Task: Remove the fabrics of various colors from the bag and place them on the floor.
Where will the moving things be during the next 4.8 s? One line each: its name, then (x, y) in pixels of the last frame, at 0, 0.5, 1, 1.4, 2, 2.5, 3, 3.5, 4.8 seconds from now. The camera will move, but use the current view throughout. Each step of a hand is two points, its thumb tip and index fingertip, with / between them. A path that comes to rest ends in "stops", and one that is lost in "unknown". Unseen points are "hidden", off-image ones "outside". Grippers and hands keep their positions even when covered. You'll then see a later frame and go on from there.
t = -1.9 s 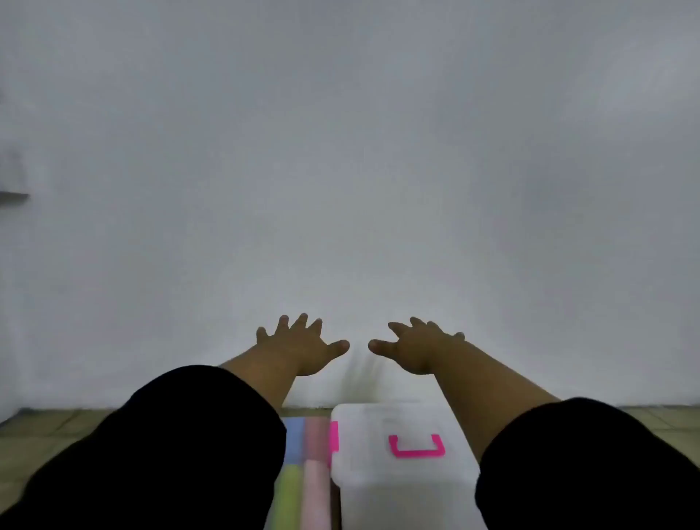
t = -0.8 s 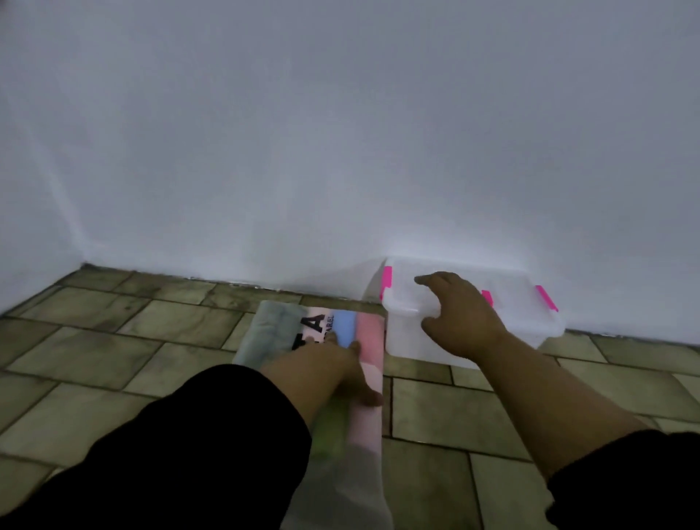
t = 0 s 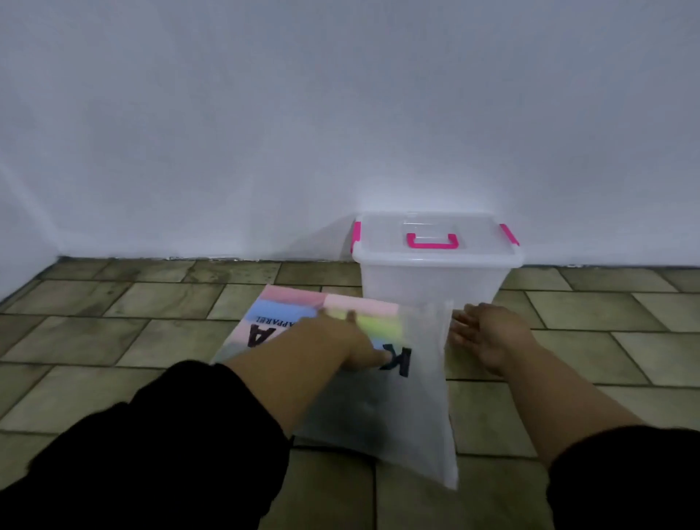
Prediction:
translucent printed zip bag: (339, 369) (329, 365) (325, 370) (328, 365) (328, 369) (328, 367) (307, 363) (302, 364) (302, 364)
lime green fabric roll: (366, 325) (366, 325) (366, 325) (366, 325) (366, 325) (366, 325) (366, 325) (366, 325) (385, 319)
left hand: (389, 348)/(354, 310) (416, 375)/(395, 317) (458, 463)/(443, 454) (450, 447)/(432, 452) (460, 375)/(436, 369) (393, 332)/(383, 336) (338, 349)/(365, 303) (351, 350)/(356, 309) (365, 341)/(353, 300)
right hand: (462, 310)/(462, 306) (443, 451)/(449, 475) (457, 454)/(459, 476) (453, 375)/(454, 386) (460, 367)/(442, 368) (425, 392)/(434, 355) (388, 407)/(378, 374) (402, 362)/(392, 345) (397, 334)/(407, 323)

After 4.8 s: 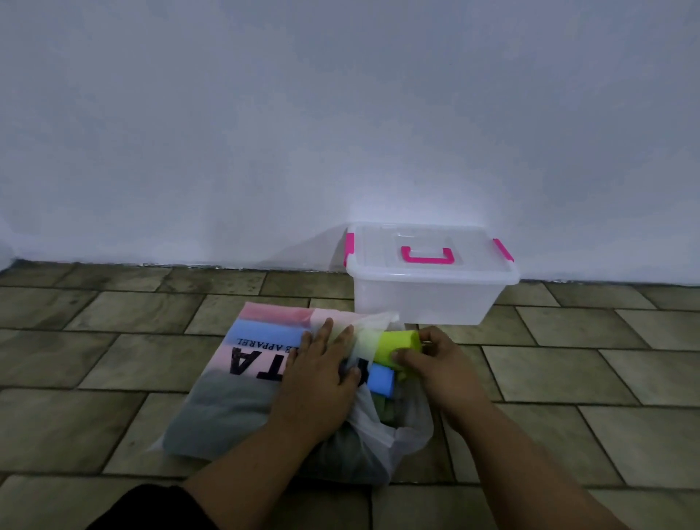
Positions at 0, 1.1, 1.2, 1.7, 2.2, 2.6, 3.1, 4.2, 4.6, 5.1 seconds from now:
lime green fabric roll: (388, 346) (432, 386) stops
blue fabric roll: (377, 378) (380, 382) (384, 384) (475, 345) (434, 351) (450, 362) stops
dark green fabric roll: (382, 409) (382, 409) (382, 409) (382, 409) (382, 409) (386, 402) (482, 360) (448, 337) stops
dark green fabric roll: hidden hidden hidden hidden hidden hidden hidden (351, 441) (351, 441) (397, 396)
left hand: (358, 361)/(346, 317) (356, 359)/(346, 319) (355, 360)/(345, 319) (351, 361)/(343, 319) (349, 363)/(342, 319) (350, 359)/(342, 320) (350, 363)/(340, 317) (347, 445)/(357, 353) (377, 404)/(361, 341) (377, 400)/(348, 333)
right hand: (393, 354)/(403, 342) (367, 385)/(374, 361) (367, 390)/(375, 365) (515, 351)/(526, 347) (430, 353)/(440, 336) (380, 415)/(364, 380) (525, 360)/(525, 335) (392, 442)/(384, 422) (406, 416)/(398, 394) (399, 415)/(384, 380)

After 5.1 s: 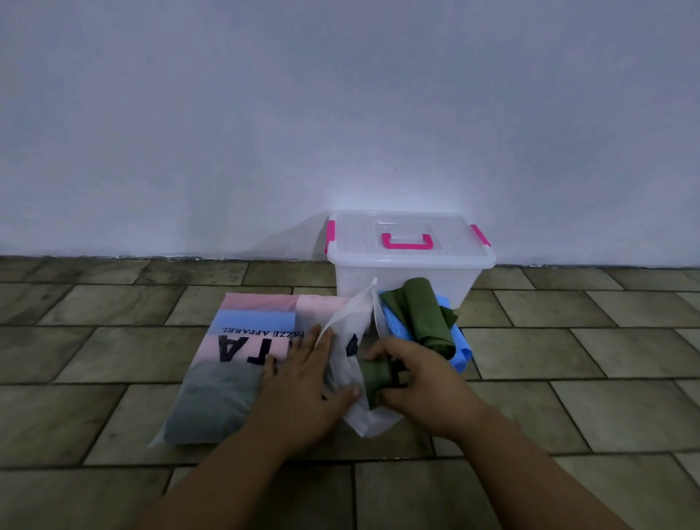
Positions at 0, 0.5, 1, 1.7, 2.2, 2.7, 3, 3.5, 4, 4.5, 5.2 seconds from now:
translucent printed zip bag: (279, 366) (285, 371) (291, 371) (266, 397) (265, 397) (268, 395) (275, 405) (292, 412) (313, 349) (308, 371) (281, 390)
dark green fabric roll: (377, 376) (488, 329) (494, 368) stops
light pink fabric roll: (325, 306) (325, 306) (334, 332) (345, 360) (442, 324) (453, 313) (465, 322) stops
left hand: (359, 382)/(329, 319) (361, 394)/(335, 328) (382, 331)/(344, 281) (338, 341)/(336, 312) (338, 336)/(332, 315) (341, 342)/(331, 318) (293, 306)/(267, 295) (232, 326)/(234, 332) (259, 199)/(265, 196) (227, 251)/(235, 235) (324, 371)/(302, 321)
right hand: (380, 395)/(365, 362) (496, 348)/(516, 335) (386, 350)/(378, 338) (344, 366)/(351, 346) (468, 340)/(479, 321) (456, 337)/(473, 325) (363, 420)/(378, 367) (378, 464)/(391, 389) (376, 452)/(398, 389) (397, 460)/(416, 389) (397, 461)/(408, 394)

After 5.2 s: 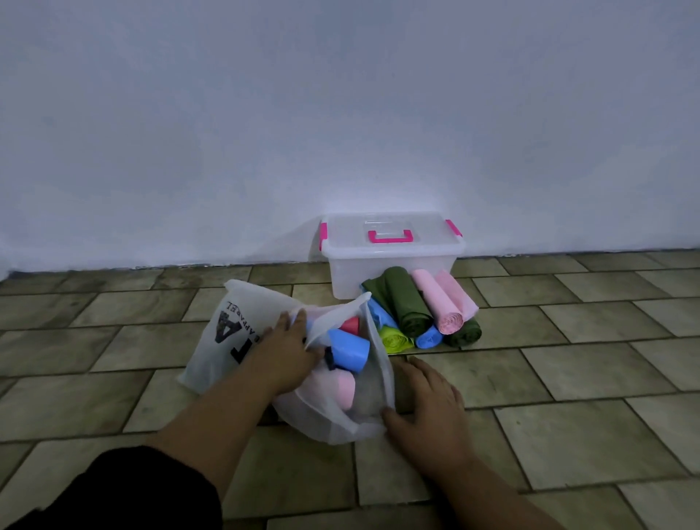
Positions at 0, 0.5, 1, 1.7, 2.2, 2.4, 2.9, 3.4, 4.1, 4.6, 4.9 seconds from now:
blue fabric roll: (345, 348) (344, 343) (385, 374) (475, 374) (491, 394) stops
light pink fabric roll: (331, 388) (331, 388) (331, 388) (331, 388) (329, 408) (329, 405) (388, 391) (421, 366) (425, 386) stops
red fabric roll: (341, 323) (341, 323) (341, 323) (341, 323) (341, 323) (341, 323) (341, 323) (341, 323) (339, 350) (384, 344) (463, 352)
left hand: (322, 344)/(301, 305) (328, 346)/(314, 312) (326, 343)/(314, 312) (327, 353)/(313, 318) (324, 362)/(316, 318) (323, 359)/(314, 316) (325, 356)/(315, 315) (354, 350)/(329, 295) (323, 349)/(324, 314) (320, 343)/(320, 313) (324, 343)/(318, 315)
right hand: (386, 409)/(394, 359) (360, 357)/(359, 326) (406, 382)/(405, 356) (481, 387)/(499, 362) (347, 414)/(343, 380) (344, 414)/(340, 375) (422, 397)/(416, 368) (425, 385)/(429, 360) (345, 365)/(351, 345) (412, 359)/(418, 342) (473, 381)/(490, 369)

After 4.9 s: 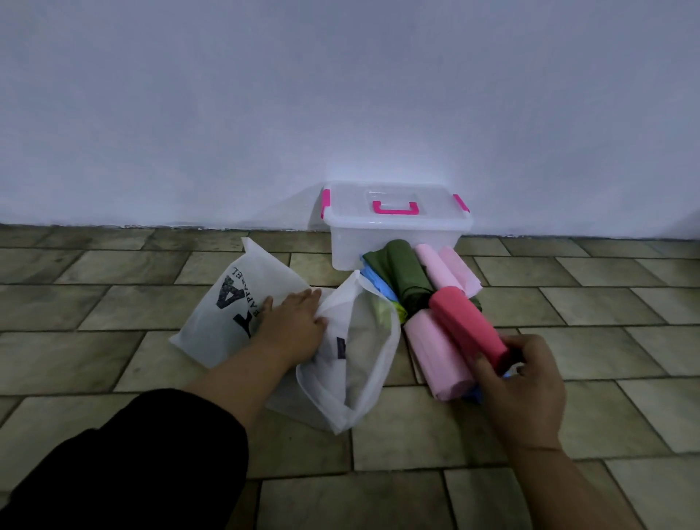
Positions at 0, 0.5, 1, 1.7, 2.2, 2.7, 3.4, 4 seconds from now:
translucent printed zip bag: (284, 333) (290, 341) (316, 308) (289, 327) (270, 323) (270, 321) (269, 324) (264, 322)
red fabric roll: (468, 328) (460, 341) stops
dark green fabric roll: hidden hidden hidden hidden (330, 362) (341, 353) (387, 351) (366, 380)
left hand: (323, 313)/(317, 285) (229, 283)/(211, 287) (255, 204)/(265, 200) (255, 250)/(216, 219) (300, 316)/(287, 297) (298, 319)/(293, 295) (308, 318)/(302, 282) (299, 325)/(293, 291)
right hand: (473, 358)/(492, 346) (354, 415)/(369, 355) (353, 416)/(369, 374) (352, 415)/(370, 375) (345, 372)/(349, 342) (331, 370)/(335, 332) (393, 400)/(399, 375) (327, 327)/(328, 306)

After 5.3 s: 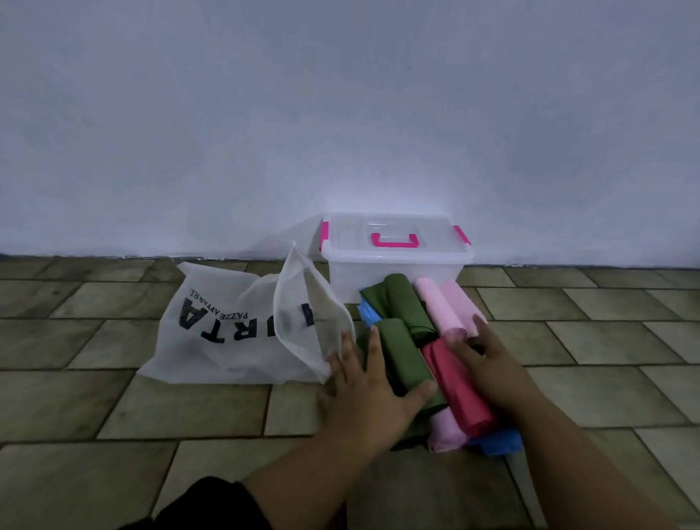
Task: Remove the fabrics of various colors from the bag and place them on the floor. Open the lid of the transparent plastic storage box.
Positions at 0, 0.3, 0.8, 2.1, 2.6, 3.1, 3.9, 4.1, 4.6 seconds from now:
transparent lid with pink handle: (394, 237) (394, 237) (394, 237) (379, 235) (381, 230) (452, 175) (510, 303) (508, 306) (521, 317)
red fabric roll: (457, 386) (420, 386) (410, 394) (395, 390) (395, 390) (395, 390) (395, 390) (395, 390) (402, 373)
dark green fabric roll: (412, 434) (382, 428) (353, 421) (329, 363) stops
dark green fabric roll: (407, 364) (379, 358) (368, 358) (355, 361) stops
left hand: (433, 382)/(371, 323) (399, 368)/(352, 318) (392, 338)/(343, 288) (299, 218)/(287, 213) (350, 257)/(300, 210) (352, 255)/(321, 230) (355, 254)/(318, 230) (354, 249)/(318, 218) (290, 427)/(267, 374)
right hand: (446, 333)/(473, 311) (403, 338)/(431, 308) (413, 335)/(431, 298) (450, 225)/(452, 232) (430, 252)/(427, 242) (494, 230)/(501, 221) (476, 318)/(484, 324) (477, 325)/(480, 328) (410, 391)/(421, 369)

